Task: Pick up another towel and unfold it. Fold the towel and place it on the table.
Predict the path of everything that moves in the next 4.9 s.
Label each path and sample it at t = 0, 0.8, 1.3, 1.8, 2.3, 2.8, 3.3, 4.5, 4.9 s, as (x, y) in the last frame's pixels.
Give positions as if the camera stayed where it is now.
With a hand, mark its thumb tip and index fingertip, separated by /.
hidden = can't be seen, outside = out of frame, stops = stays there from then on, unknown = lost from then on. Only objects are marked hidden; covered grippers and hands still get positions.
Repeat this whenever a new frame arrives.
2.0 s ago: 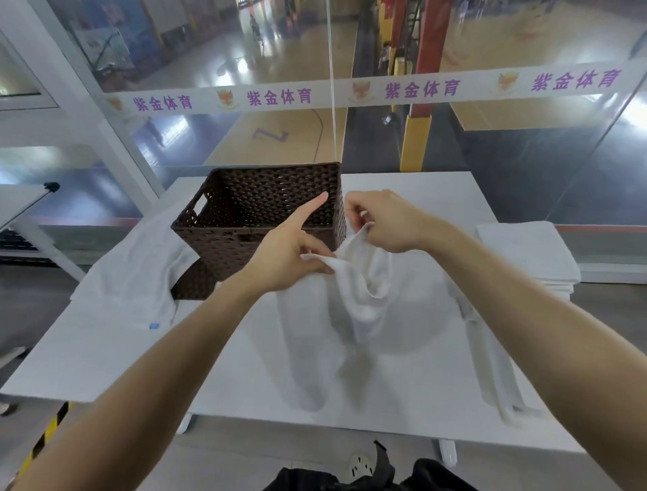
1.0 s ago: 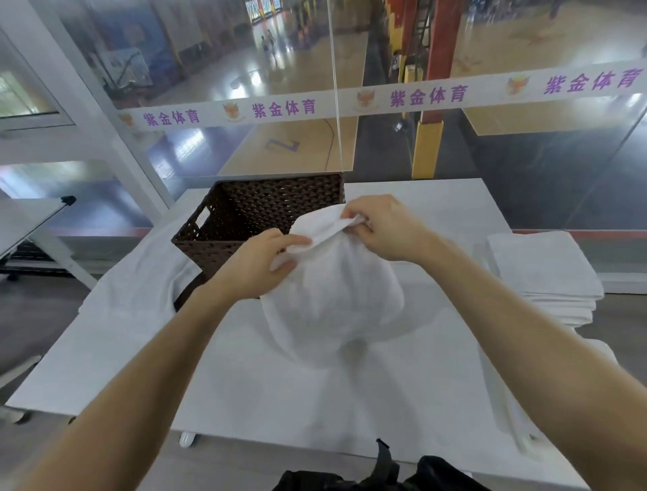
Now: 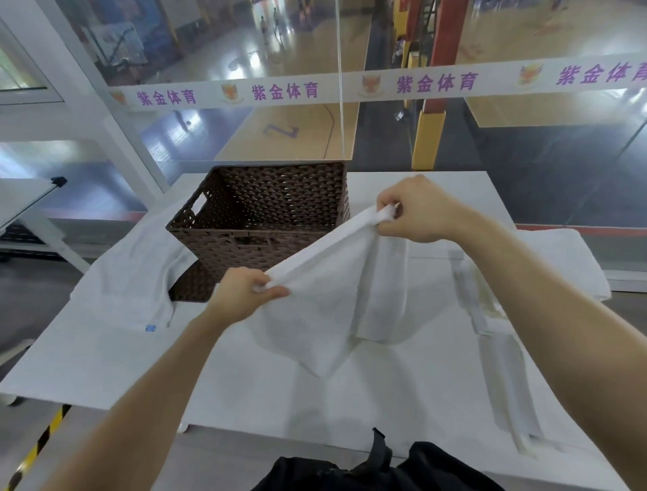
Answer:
white towel: (332, 289) (273, 301) (263, 316) (253, 309) (201, 292) (206, 311) (214, 312) (216, 303) (209, 303)
left hand: (290, 289)/(255, 298) (188, 269)/(175, 270) (176, 268)/(166, 267) (182, 228)/(183, 232) (162, 209)/(167, 207) (151, 217)/(147, 221) (168, 227)/(182, 238) (212, 248)/(210, 244) (198, 361)/(198, 320)
right hand: (384, 227)/(393, 227) (360, 259)/(362, 258) (370, 269)/(373, 274) (342, 307)/(347, 284) (221, 303)/(252, 295) (222, 289)/(179, 278) (239, 306)/(256, 307) (213, 277)/(237, 241) (174, 258)/(192, 270)

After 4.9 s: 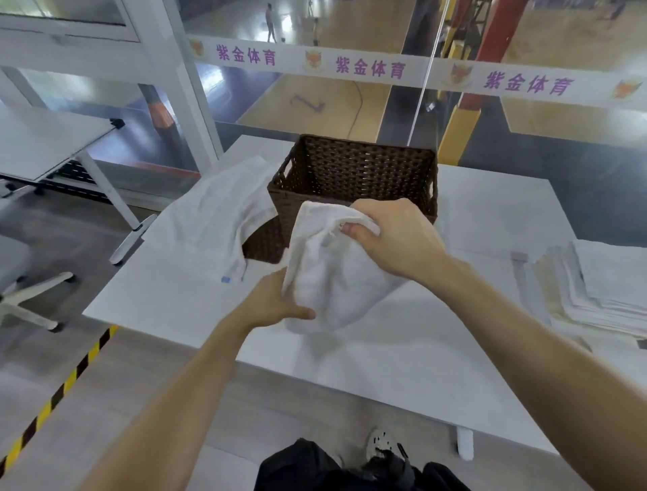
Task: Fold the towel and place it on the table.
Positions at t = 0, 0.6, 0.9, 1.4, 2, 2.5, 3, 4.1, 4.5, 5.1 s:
white towel: (336, 265) (392, 326) (386, 334) (381, 324) (417, 323) (416, 321) (431, 303) (595, 310) outside (619, 396)
left hand: (318, 315)/(309, 279) (330, 314)/(314, 289) (348, 334)/(339, 315) (354, 314)/(338, 311) (400, 334)/(381, 331) (415, 323)/(400, 328) (417, 314)/(409, 273) (591, 262)/(580, 276) outside/(636, 322) (632, 359)/(570, 332)
right hand: (345, 220)/(354, 233) (458, 329)/(475, 326) (403, 334)/(408, 311) (396, 334)/(397, 311) (443, 314)/(443, 317) (439, 339)/(456, 319) (459, 314)/(461, 303) (641, 302)/(641, 294) outside outside

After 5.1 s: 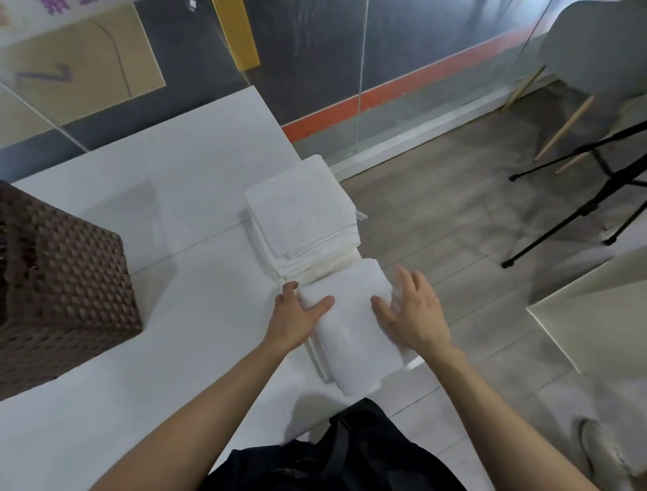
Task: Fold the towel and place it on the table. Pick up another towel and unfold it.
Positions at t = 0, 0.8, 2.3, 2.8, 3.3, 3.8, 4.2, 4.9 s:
white towel: (352, 324) (339, 330) stops
white towel with blue tag: outside outside outside outside (52, 455) (114, 397) (126, 373) (97, 331)
brown wicker basket: (56, 283) (56, 283) (56, 283) (56, 283) (48, 268) outside outside outside
left hand: (334, 296)/(299, 285) (172, 354)/(170, 339) outside outside outside outside outside (63, 296)/(62, 277)
right hand: (376, 297)/(395, 273) (228, 314)/(229, 294) outside outside (75, 399)/(62, 398) (118, 311)/(120, 296) (71, 301)/(81, 278) outside

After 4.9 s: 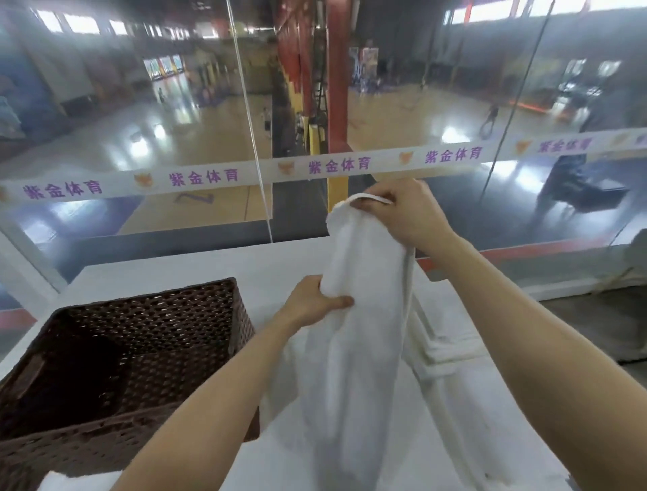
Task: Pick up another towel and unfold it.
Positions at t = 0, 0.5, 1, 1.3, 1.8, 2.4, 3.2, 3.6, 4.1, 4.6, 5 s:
white towel with blue tag: (359, 329) (351, 302) (352, 309) (355, 307) (364, 323) (353, 318) (347, 320) (383, 333) (374, 321) (354, 296) (352, 296)
left hand: (353, 300)/(342, 292) (350, 236)/(336, 236) (333, 257)/(328, 256) (330, 293)/(319, 297) (330, 310)/(309, 321) (323, 255)/(317, 259) (318, 241)/(312, 238) (361, 276)/(347, 266) (324, 294)/(318, 307) (314, 248)/(307, 248) (299, 244)/(295, 240)
right hand: (360, 197)/(363, 209) (355, 274)/(360, 240) (345, 278)/(349, 253) (382, 252)/(383, 256) (398, 260)/(412, 264) (384, 266)/(383, 241) (355, 273)/(369, 265) (361, 252)/(374, 254) (379, 243)/(395, 247) (398, 249)/(409, 254) (402, 235)/(411, 240)

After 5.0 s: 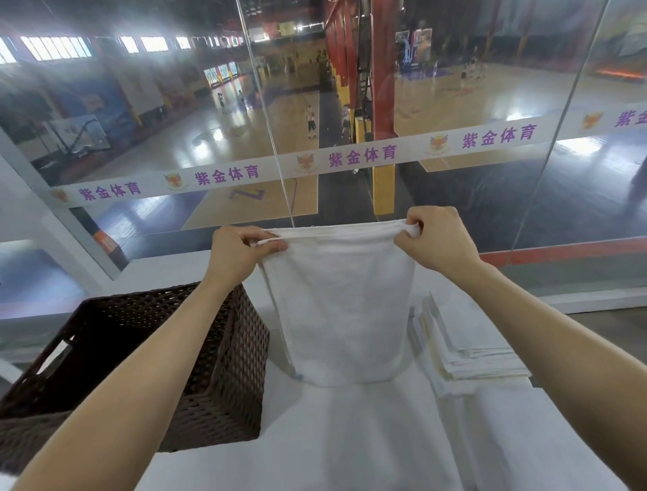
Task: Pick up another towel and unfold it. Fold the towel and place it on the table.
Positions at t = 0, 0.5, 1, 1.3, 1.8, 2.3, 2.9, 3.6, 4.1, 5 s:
white towel with blue tag: (342, 302) (342, 301) (340, 296) (334, 302) (336, 306) (321, 293) (336, 296) (330, 312) (315, 421) (324, 436)
left hand: (285, 243)/(281, 239) (284, 237)/(267, 243) (284, 232)/(282, 220) (304, 226)/(301, 230) (296, 213)/(292, 216) (293, 206)/(292, 204) (320, 226)/(315, 226) (310, 344)/(308, 316) (265, 438)/(249, 465) (287, 489)/(264, 471)
right hand: (403, 233)/(413, 239) (398, 227)/(410, 234) (402, 224)/(406, 207) (372, 263)/(389, 266) (348, 264)/(338, 277) (364, 268)/(348, 276) (322, 220)/(346, 225) (317, 245)/(326, 240) (366, 324)/(369, 322) (325, 436)/(311, 405)

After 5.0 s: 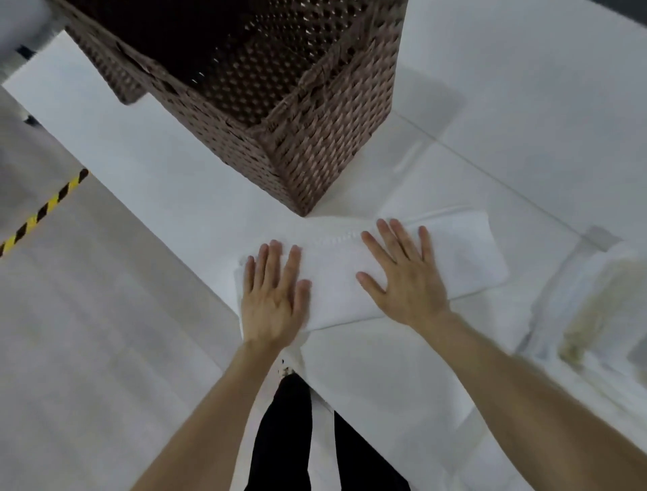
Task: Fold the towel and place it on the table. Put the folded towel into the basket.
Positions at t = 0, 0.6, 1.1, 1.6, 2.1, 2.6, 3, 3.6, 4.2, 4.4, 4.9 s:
white towel with blue tag: (364, 271) (359, 275) (325, 294) (331, 284) (377, 259) (372, 250) (374, 270) (370, 300) (372, 287) stops
left hand: (301, 281)/(291, 249) (268, 283)/(244, 273) (229, 323)/(239, 306) (289, 282)/(293, 267) (363, 213)/(343, 204) (328, 305)/(357, 282) (332, 282)/(358, 260) (343, 313)/(384, 279) (507, 433)/(478, 370) outside/(518, 386) outside/(521, 461)
right hand: (365, 273)/(374, 234) (360, 284)/(373, 253) (296, 376)/(290, 352) (354, 319)/(363, 321) (409, 247)/(420, 258) (409, 254)/(438, 237) (376, 332)/(392, 287) (395, 317)/(409, 330) outside outside outside

